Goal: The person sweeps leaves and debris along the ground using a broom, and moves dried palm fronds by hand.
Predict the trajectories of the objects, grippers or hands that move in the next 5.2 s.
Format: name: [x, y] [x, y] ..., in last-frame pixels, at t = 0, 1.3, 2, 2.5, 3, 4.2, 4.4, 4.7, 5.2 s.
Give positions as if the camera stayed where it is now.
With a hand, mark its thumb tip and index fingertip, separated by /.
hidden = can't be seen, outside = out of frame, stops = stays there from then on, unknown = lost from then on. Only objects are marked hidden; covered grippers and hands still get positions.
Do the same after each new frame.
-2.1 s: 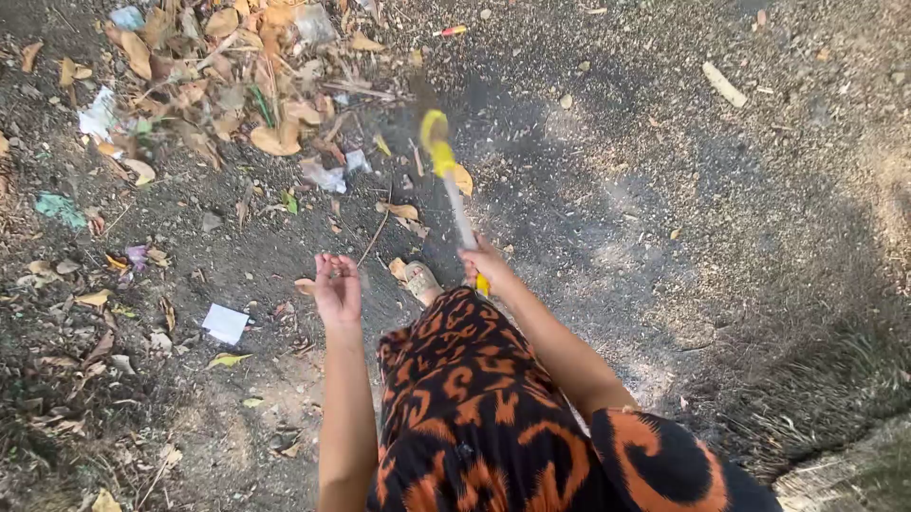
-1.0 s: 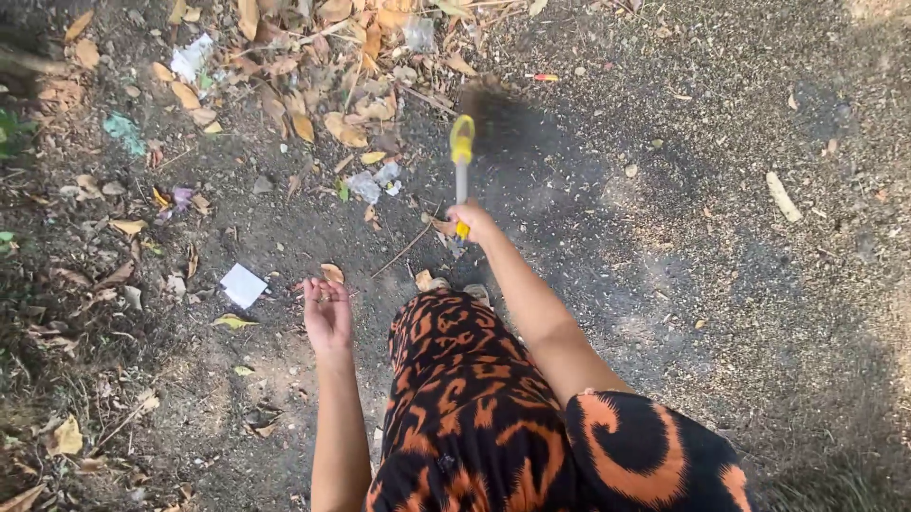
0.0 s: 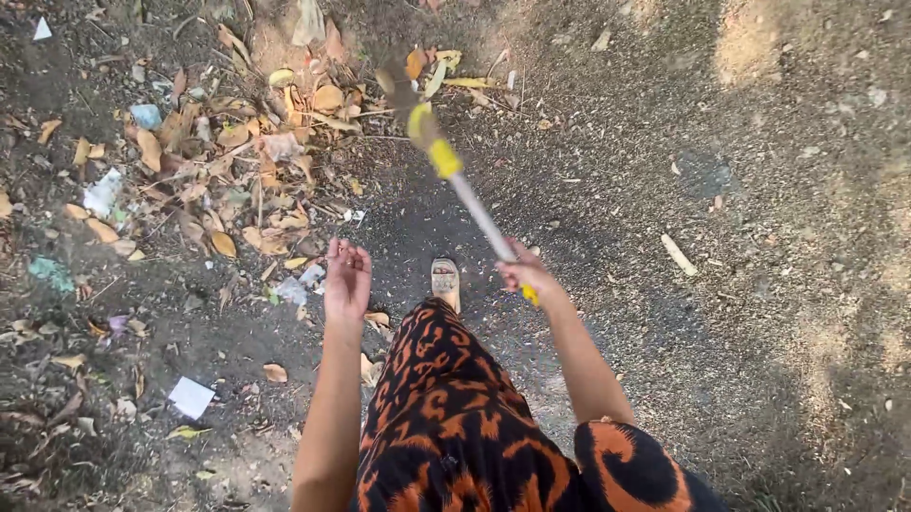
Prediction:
stick broom with yellow collar and pale handle: [446, 161] [404, 127] [682, 50] [552, 41] [284, 145] [323, 54] [296, 114] [249, 119] [213, 162]
left hand: [332, 254]/[331, 241] [269, 226]/[265, 221] [422, 130]/[412, 123] [388, 164]/[387, 159] [341, 289]/[331, 291] [258, 299]/[251, 302] [254, 292]/[248, 296] [258, 296]/[252, 300] [260, 328]/[257, 330]
right hand: [496, 267]/[504, 238] [427, 203]/[430, 194] [647, 114]/[656, 116] [612, 113]/[606, 103] [372, 151]/[374, 150] [382, 138]/[382, 120] [350, 164]/[349, 156] [337, 173]/[331, 159] [286, 186]/[288, 183]

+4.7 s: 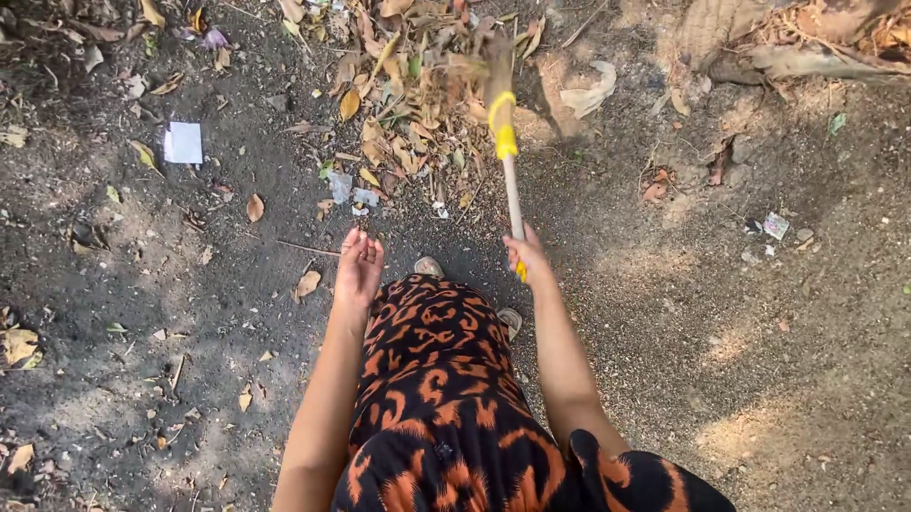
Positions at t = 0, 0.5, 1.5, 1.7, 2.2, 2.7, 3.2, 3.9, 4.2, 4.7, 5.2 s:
stick broom with yellow collar and pale handle: [505, 144] [453, 130] [358, 188] [329, 297] [400, 97] [396, 125] [450, 41] outside outside [470, 148] outside
left hand: [364, 239]/[355, 230] [335, 251]/[328, 242] [299, 328]/[294, 326] [312, 345]/[307, 346] [377, 324]/[371, 328] [390, 254]/[381, 255] [432, 262]/[425, 266] [446, 173]/[436, 178] [449, 193]/[440, 198] [435, 270]/[427, 274] [422, 373]/[419, 376]
right hand: [499, 239]/[506, 222] [466, 202]/[467, 198] [416, 267]/[420, 251] [389, 304]/[394, 305] [454, 75]/[445, 77] [479, 162]/[486, 157] [502, 41]/[504, 54] outside [547, 12]/[553, 3] [509, 125]/[516, 131] [470, 44]/[480, 45]

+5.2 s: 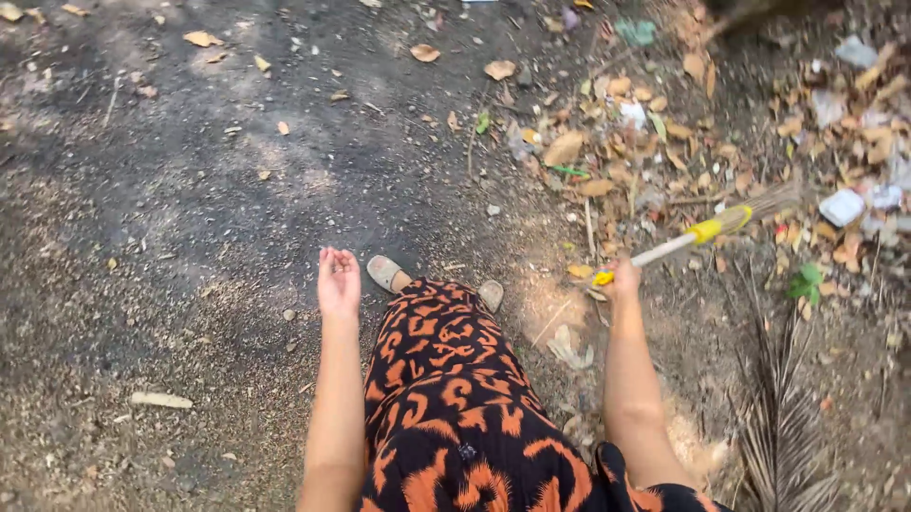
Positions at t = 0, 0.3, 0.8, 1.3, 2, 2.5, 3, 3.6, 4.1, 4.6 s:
stick broom with yellow collar and pale handle: [705, 230] [453, 177] [200, 208] [316, 79] [249, 51] outside outside outside outside outside
left hand: [329, 248]/[322, 245] [224, 253]/[217, 252] [114, 276]/[109, 277] [31, 141]/[26, 141] outside outside outside outside outside outside
right hand: [619, 249]/[620, 257] [446, 210]/[450, 216] [259, 216]/[262, 224] [307, 143]/[308, 147] [237, 89]/[240, 97] [35, 35]/[41, 38] outside outside outside outside

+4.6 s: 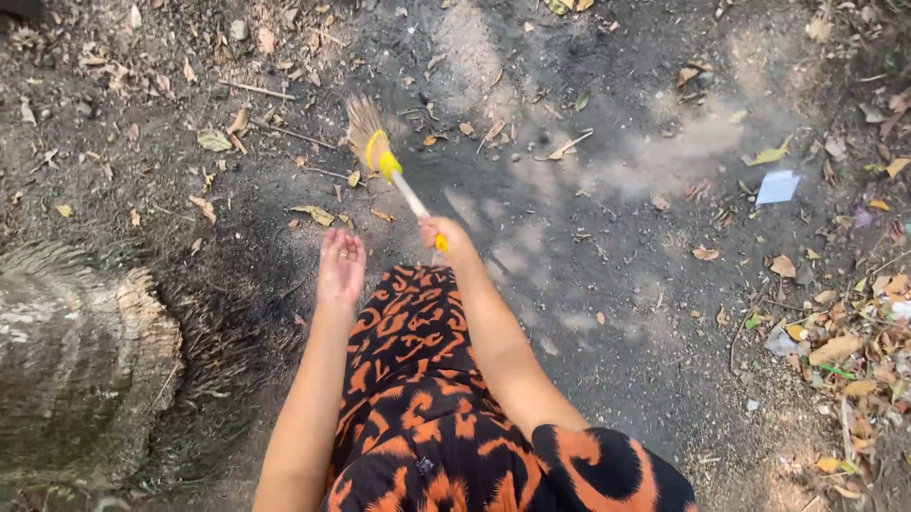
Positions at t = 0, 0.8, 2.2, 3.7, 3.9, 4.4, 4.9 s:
stick broom with yellow collar and pale handle: [389, 166] [598, 179] [462, 5] [658, 72] [551, 26] [697, 183] [417, 13]
left hand: [339, 233]/[330, 228] [352, 177]/[343, 172] outside [438, 14]/[435, 9] [479, 8]/[476, 0] [433, 5]/[427, 0] outside
right hand: [422, 217]/[423, 220] [562, 230]/[565, 233] [434, 66]/[435, 71] [559, 129]/[576, 130] [526, 111]/[528, 117] [610, 196]/[606, 202] [413, 84]/[414, 92]

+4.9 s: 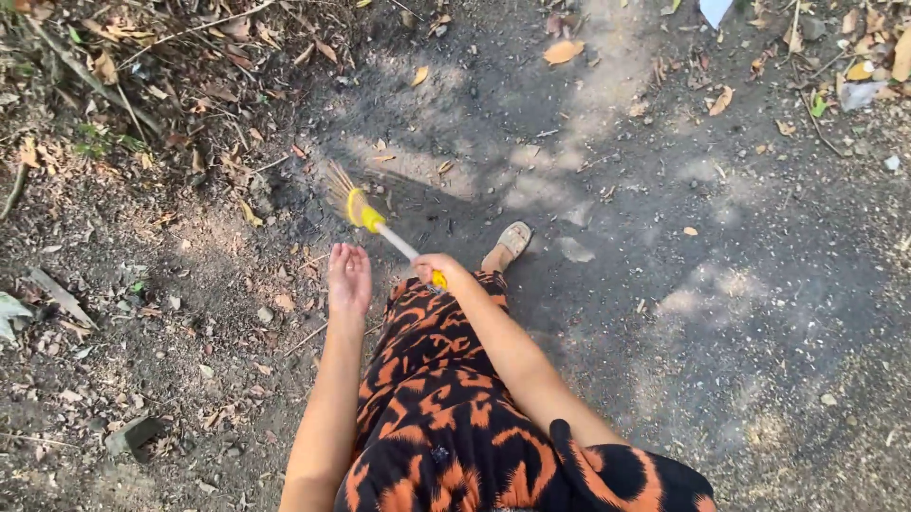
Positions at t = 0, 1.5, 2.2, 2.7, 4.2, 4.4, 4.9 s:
stick broom with yellow collar and pale handle: [372, 219] [577, 140] [545, 3] outside outside outside outside
left hand: [343, 247]/[336, 242] [458, 136]/[448, 133] outside outside outside outside outside
right hand: [413, 259]/[419, 263] [610, 182]/[601, 187] [575, 74]/[567, 82] [647, 28]/[656, 29] outside outside outside

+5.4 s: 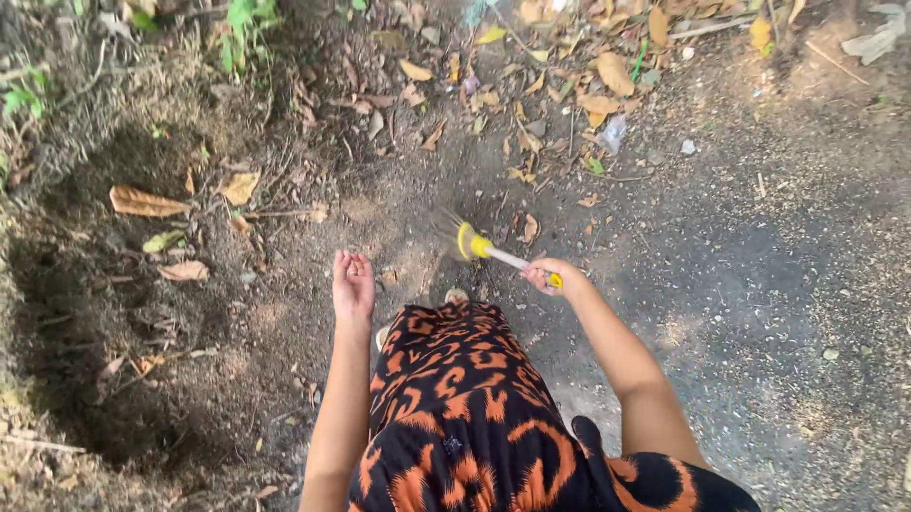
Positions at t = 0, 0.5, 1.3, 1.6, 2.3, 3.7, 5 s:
stick broom with yellow collar and pale handle: [480, 246] [565, 143] [471, 139] [528, 110] [536, 110] [600, 193] outside
left hand: [344, 254]/[338, 247] [380, 153]/[379, 148] [384, 12]/[385, 12] [415, 20]/[417, 20] [413, 17]/[414, 14] outside outside
right hand: [527, 255]/[529, 255] [527, 264]/[548, 261] [412, 156]/[414, 162] [430, 163]/[456, 175] [473, 144]/[478, 152] [560, 174]/[561, 180] outside

